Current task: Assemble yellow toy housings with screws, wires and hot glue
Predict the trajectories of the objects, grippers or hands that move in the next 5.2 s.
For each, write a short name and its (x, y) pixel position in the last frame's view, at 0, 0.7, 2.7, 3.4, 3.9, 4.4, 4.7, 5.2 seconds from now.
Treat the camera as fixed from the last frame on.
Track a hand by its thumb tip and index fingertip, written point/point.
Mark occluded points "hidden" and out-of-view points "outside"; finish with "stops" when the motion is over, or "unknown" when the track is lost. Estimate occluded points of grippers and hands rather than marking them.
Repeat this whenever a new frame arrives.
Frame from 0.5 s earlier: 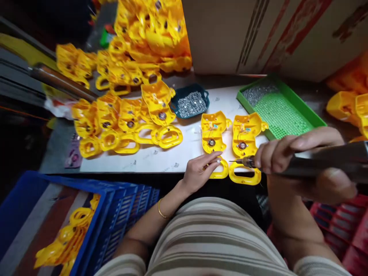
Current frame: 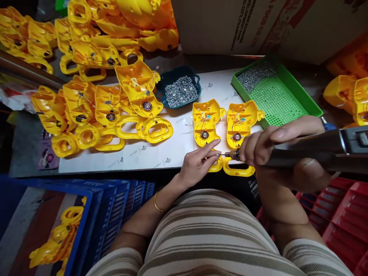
grey electric screwdriver: (308, 152) (314, 150) hidden (316, 147) (324, 154) (306, 146) (295, 146) (291, 144)
small silver screw: hidden hidden hidden hidden (178, 85) (219, 152) stops
left hand: (218, 157)/(221, 141) (219, 159)/(220, 141) (224, 179)/(224, 163) (188, 98)/(187, 97) (182, 84)/(184, 86) (217, 154)/(216, 153) stops
right hand: (305, 164)/(279, 140) (298, 165)/(271, 139) unknown

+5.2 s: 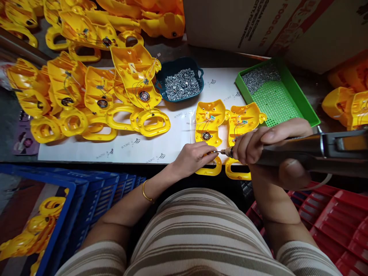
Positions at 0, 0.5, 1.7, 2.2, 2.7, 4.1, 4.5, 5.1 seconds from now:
yellow toy housing with loop handle: (236, 137) (236, 137) (236, 137) (236, 137) (236, 137) (236, 137) (236, 137) (219, 150)
grey electric screwdriver: (302, 151) (297, 147) (274, 116) (261, 117) (250, 117) outside stops
blue hot glue gun: (319, 159) (319, 159) (319, 159) (319, 159) (319, 159) (319, 159) (326, 158) outside
left hand: (217, 154)/(216, 153) (218, 153)/(217, 153) (212, 152)/(196, 124) (212, 149)/(198, 126) (207, 149)/(202, 128) (173, 147)/(194, 157) (161, 148)/(184, 152) (206, 163)/(215, 136)
right hand: (288, 171)/(271, 144) (282, 162)/(259, 137) (223, 135)/(218, 121) unknown

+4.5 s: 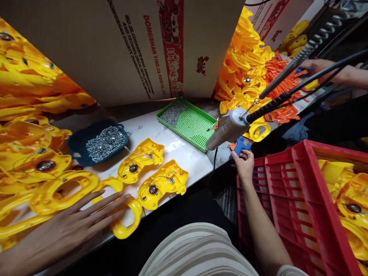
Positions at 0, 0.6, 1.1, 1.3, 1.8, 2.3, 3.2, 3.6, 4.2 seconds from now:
blue hot glue gun: (241, 146) (260, 155) (215, 181) (211, 174) (213, 176) (212, 176) (211, 176) (211, 175) (209, 174)
left hand: (97, 225)/(125, 212) (160, 205)/(153, 177) (187, 197)/(174, 165) (184, 192)/(170, 164) (187, 187)/(170, 162) stops
right hand: (232, 152)/(241, 151) (243, 174)/(249, 160) (211, 203)/(205, 191) (207, 193)/(202, 188) (211, 192)/(206, 190) (210, 192)/(207, 190) (209, 193)/(213, 197) (208, 193)/(214, 199) (210, 188)/(209, 194)

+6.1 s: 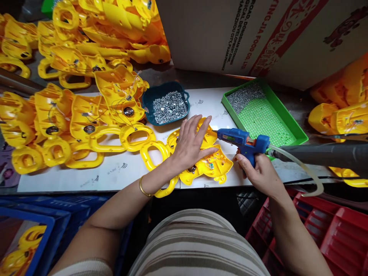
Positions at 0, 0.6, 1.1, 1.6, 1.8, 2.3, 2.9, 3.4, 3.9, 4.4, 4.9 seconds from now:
yellow toy housing with loop handle: (192, 169) (192, 169) (192, 169) (192, 169) (192, 169) (192, 169) (193, 171) (194, 170) (202, 173) (199, 177) (199, 177)
blue hot glue gun: (243, 142) (241, 143) (278, 207) (345, 192) (332, 177) (317, 174) stops
left hand: (217, 149)/(211, 118) (218, 149)/(211, 118) (218, 147)/(211, 115) (219, 148)/(215, 113) (210, 167)/(204, 135) (200, 180)/(194, 157) (200, 183)/(187, 155) (189, 177)/(185, 166) (207, 171)/(209, 162) (220, 171)/(221, 169) (222, 173)/(224, 172)
right hand: (235, 156)/(236, 163) (236, 159)/(239, 167) (264, 209)/(259, 193) (331, 190)/(316, 186) (331, 174)/(318, 176) (284, 202)/(284, 191) (208, 169)/(203, 161) (253, 177)/(251, 170) (242, 177)/(238, 170) (247, 179)/(242, 172) (234, 178)/(229, 173)

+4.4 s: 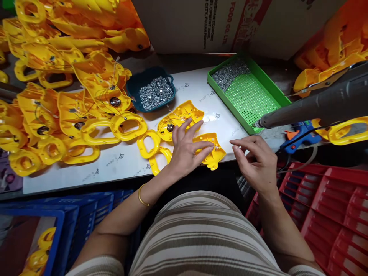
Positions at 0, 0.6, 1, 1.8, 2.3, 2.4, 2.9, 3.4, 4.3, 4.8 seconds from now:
yellow toy housing with loop handle: (193, 153) (193, 153) (193, 153) (193, 153) (193, 153) (193, 153) (193, 153) (189, 155) (186, 154) (183, 155)
left hand: (212, 148)/(213, 146) (213, 149)/(215, 148) (212, 147)/(213, 148) (217, 150)/(220, 146) (217, 149)/(217, 151) (218, 151)/(217, 153) (220, 154)/(217, 156) (218, 156)/(217, 158) (216, 155)/(215, 157) (215, 158)/(214, 159)
right hand: (235, 149)/(230, 143) (223, 150)/(218, 146) (225, 149)/(223, 147) (225, 149)/(223, 148) (239, 149)/(234, 141) (236, 153)/(231, 144) (229, 155)/(223, 144) (227, 157)/(219, 144) (223, 158)/(217, 144) (220, 157)/(215, 146)

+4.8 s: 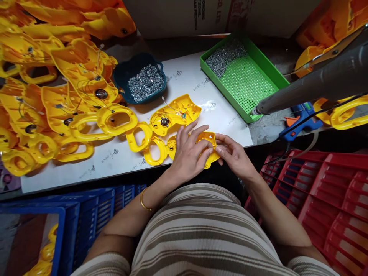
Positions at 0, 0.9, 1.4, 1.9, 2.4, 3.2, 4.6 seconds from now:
yellow toy housing with loop handle: (166, 121) (166, 121) (164, 122) (164, 123) (162, 118) (171, 115) (174, 117)
yellow toy housing with loop handle: (178, 148) (184, 158) (183, 152) stops
left hand: (211, 149)/(210, 150) (216, 144)/(216, 138) (174, 132)/(166, 120) (174, 133)/(166, 122) (187, 111)/(187, 105) (185, 115)/(187, 116) (189, 110)/(188, 114)
right hand: (216, 147)/(211, 137) (214, 144)/(208, 136) (193, 111)/(189, 109) (168, 96)/(169, 101) (188, 102)/(190, 104) (189, 102)/(191, 105) (193, 107)/(190, 106)

